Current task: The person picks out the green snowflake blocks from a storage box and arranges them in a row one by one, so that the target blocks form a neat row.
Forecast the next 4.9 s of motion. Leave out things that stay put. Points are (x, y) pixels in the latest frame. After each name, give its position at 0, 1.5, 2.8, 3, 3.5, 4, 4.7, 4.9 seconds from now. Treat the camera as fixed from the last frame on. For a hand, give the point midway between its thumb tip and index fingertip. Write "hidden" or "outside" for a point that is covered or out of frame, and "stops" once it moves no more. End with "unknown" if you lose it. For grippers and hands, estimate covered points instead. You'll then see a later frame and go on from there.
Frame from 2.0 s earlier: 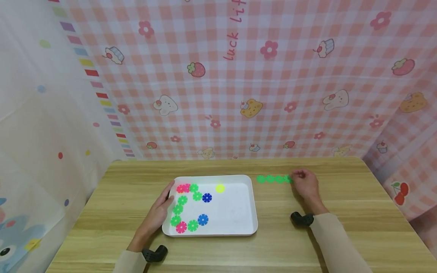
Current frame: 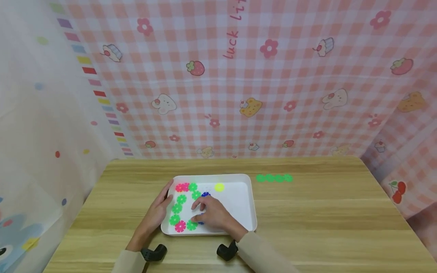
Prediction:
green snowflake block: (192, 225) (194, 219) (214, 191) (225, 183) (254, 173) (282, 168) (304, 170) (303, 173)
right hand: (192, 212) (195, 215) (213, 187) (224, 180) (252, 168) (280, 164) (301, 166) (300, 168)

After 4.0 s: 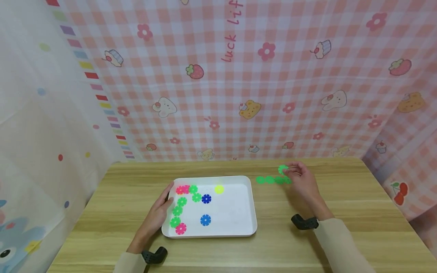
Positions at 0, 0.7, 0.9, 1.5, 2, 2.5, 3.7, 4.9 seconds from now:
green snowflake block: (283, 170) (305, 171) (304, 174) (298, 178) (297, 178) (297, 179) hidden (297, 180)
right hand: (280, 166) (301, 167) (301, 170) (295, 174) (294, 175) (293, 175) (264, 166) (199, 189)

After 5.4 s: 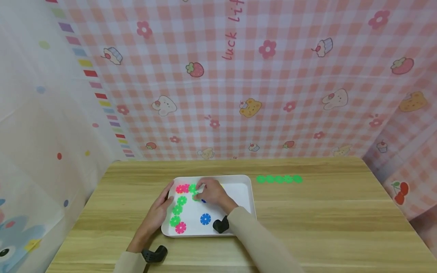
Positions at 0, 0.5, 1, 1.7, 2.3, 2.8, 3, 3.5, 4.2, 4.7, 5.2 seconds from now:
green snowflake block: (196, 197) (196, 197) (196, 198) (199, 197) (206, 186) (218, 179) (224, 178) (249, 172) (289, 169) (307, 174) (307, 178)
right hand: (195, 192) (195, 194) (196, 194) (197, 191) (204, 182) (216, 175) (222, 173) (247, 168) (286, 165) (302, 169) (302, 173)

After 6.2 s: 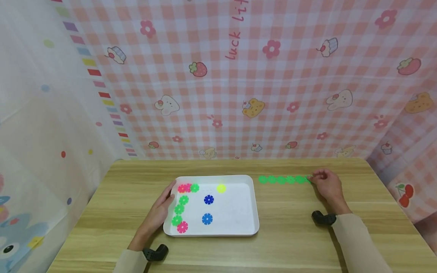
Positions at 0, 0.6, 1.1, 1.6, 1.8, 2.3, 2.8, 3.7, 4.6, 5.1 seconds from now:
green snowflake block: (195, 188) (195, 188) (195, 188) (195, 188) (195, 188) (195, 188) (195, 188) (194, 196) (195, 200) (193, 201)
right hand: (305, 174) (306, 173) (298, 167) (270, 161) (255, 163) (214, 180) (197, 186) (195, 193) (196, 197) (195, 197)

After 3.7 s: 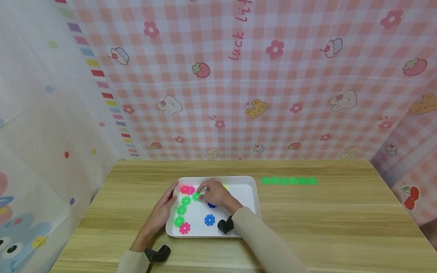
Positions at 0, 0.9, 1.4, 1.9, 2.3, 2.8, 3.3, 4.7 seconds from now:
green snowflake block: (197, 197) (197, 201) (196, 202) (200, 197) (210, 190) (230, 183) (265, 177) (322, 180)
right hand: (197, 194) (199, 198) (197, 198) (201, 192) (210, 186) (229, 179) (264, 173) (319, 177)

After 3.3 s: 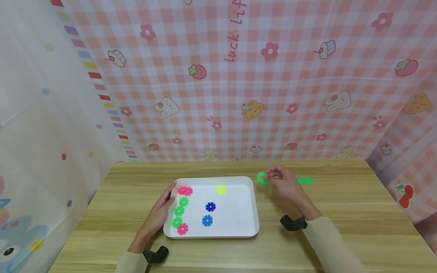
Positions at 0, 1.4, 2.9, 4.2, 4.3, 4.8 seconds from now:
green snowflake block: (262, 177) (319, 180) stops
right hand: (261, 173) (316, 177) (301, 173) (197, 204) (192, 209) (179, 216)

